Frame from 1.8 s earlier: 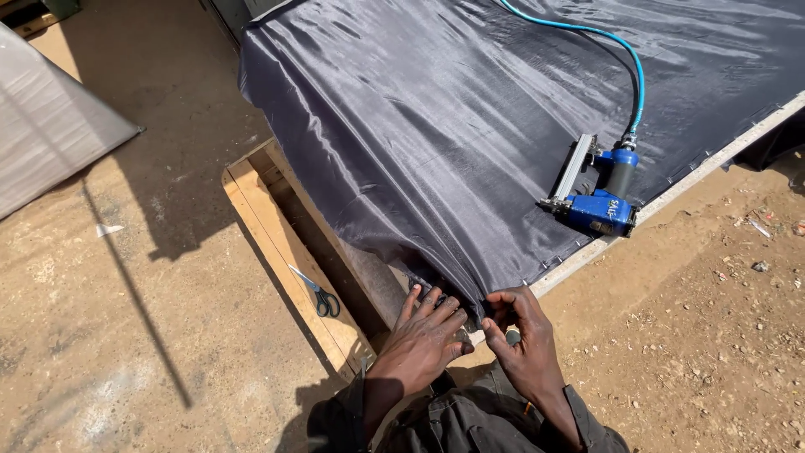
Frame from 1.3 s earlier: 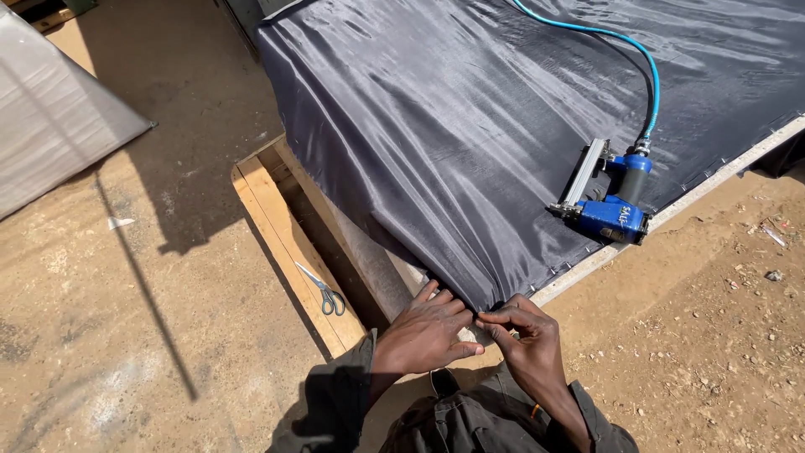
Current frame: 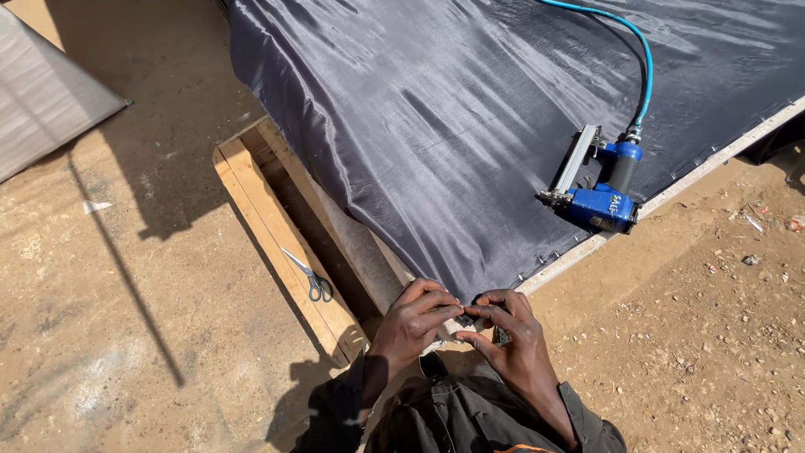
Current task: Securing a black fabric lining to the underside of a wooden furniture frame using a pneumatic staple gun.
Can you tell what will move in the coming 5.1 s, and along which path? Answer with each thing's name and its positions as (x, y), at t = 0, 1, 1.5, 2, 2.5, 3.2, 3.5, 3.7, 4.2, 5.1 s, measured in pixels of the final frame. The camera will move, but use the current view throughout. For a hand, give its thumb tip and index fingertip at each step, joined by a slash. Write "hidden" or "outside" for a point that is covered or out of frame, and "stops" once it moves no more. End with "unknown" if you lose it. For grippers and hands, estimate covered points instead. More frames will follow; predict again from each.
blue pneumatic staple gun with air hose: (599, 190) (599, 190) (599, 190) (588, 201) (519, 296) (493, 303) (485, 305) (490, 301) (500, 287) (553, 213)
shiny black fabric lining: (478, 113) (474, 108) (472, 117) (473, 110) (478, 118) (460, 124) (458, 123) (459, 118) (460, 107) (474, 85)
left hand: (445, 308)/(460, 306) (439, 317)/(461, 320) (464, 347)/(471, 325) (465, 337)/(471, 321) (462, 340)/(459, 340) (454, 340)/(468, 332) (451, 342)/(447, 341) (450, 347)/(450, 345) (449, 348)/(439, 355) (402, 235)/(389, 233)
right hand: (457, 338)/(463, 307) (462, 344)/(457, 328) (598, 244)/(569, 231) (616, 216)/(585, 182) (542, 269)/(478, 273) (511, 275)/(466, 287) (474, 278)/(469, 295) (512, 276)/(468, 289) (538, 251)/(477, 274) (564, 230)/(532, 205)

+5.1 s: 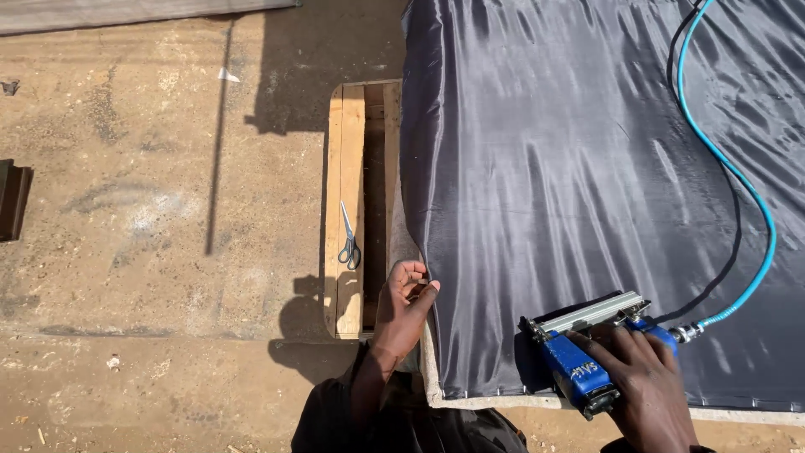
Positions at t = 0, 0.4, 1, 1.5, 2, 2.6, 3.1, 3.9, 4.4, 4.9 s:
blue pneumatic staple gun with air hose: (589, 355) (627, 361) (623, 359) (623, 359) (623, 359) (623, 359) (623, 359) (623, 359) (620, 359) (595, 351)
shiny black fabric lining: (591, 195) (602, 179) (610, 182) (614, 185) (614, 196) (596, 208) (591, 204) (582, 213) (600, 210) (583, 198)
left hand: (436, 283)/(427, 272) (447, 254)/(427, 239) (453, 232)/(439, 240) (433, 121)/(461, 130) (407, 168)/(395, 151) (450, 255)/(437, 214) (439, 213)/(433, 190) (438, 249)/(435, 257) (437, 246)/(433, 253) (433, 241)/(434, 247)
right hand: (589, 376)/(574, 333) (606, 411)/(621, 339) (427, 319)/(447, 303) (435, 308)/(438, 308) (436, 310)/(434, 315) (439, 313)/(445, 328) (434, 315)/(434, 312) (441, 318)/(442, 308) (686, 419)/(628, 348) (626, 372)/(595, 320)

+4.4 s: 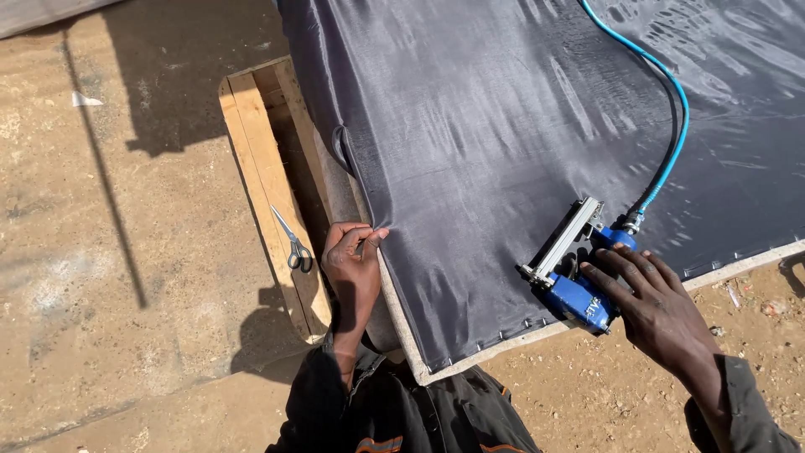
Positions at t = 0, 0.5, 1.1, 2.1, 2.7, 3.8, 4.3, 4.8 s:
blue pneumatic staple gun with air hose: (581, 277) (558, 278) (461, 307) (450, 320) (431, 272) (461, 211) (497, 230) (495, 200)
shiny black fabric lining: (528, 145) (509, 137) (464, 135) (458, 129) (458, 124) (486, 93) (522, 78) (505, 77)
left hand: (383, 229)/(381, 237) (377, 225)/(380, 230) (368, 229)/(375, 229) (372, 224)/(375, 229) (378, 221)/(373, 233) (382, 199)/(373, 204) (363, 81)/(364, 84) (370, 126)/(348, 146)
right hand: (647, 310)/(586, 266) (589, 287)/(550, 250) (489, 301)/(433, 285) (472, 305)/(428, 311) (455, 263)/(384, 250) (498, 214)/(447, 192) (530, 245)/(485, 208) (539, 202)/(494, 181)

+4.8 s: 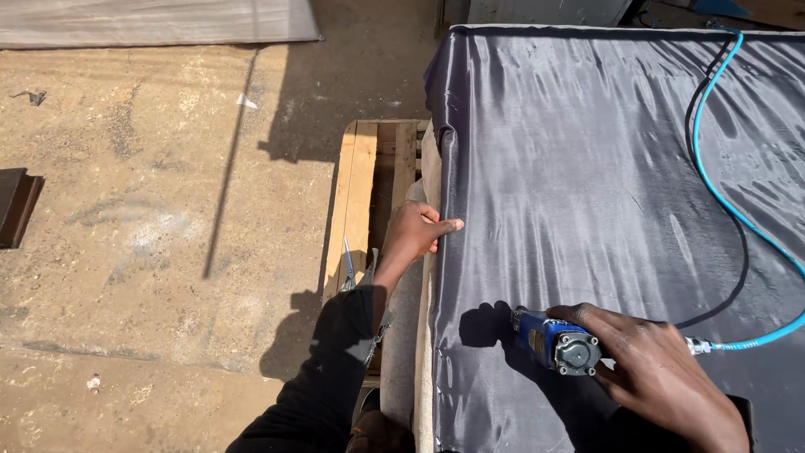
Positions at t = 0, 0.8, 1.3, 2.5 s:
blue pneumatic staple gun with air hose: (562, 342) (461, 283) (462, 256) (555, 372)
shiny black fabric lining: (610, 226) (584, 199) (593, 196) (654, 253)
left hand: (463, 222)/(437, 231) (448, 224)/(447, 229) (448, 226)/(441, 236) (463, 293)/(434, 245)
right hand: (610, 366)/(567, 324) (489, 289)/(438, 267) (488, 266)/(448, 234) (541, 406)/(536, 350)

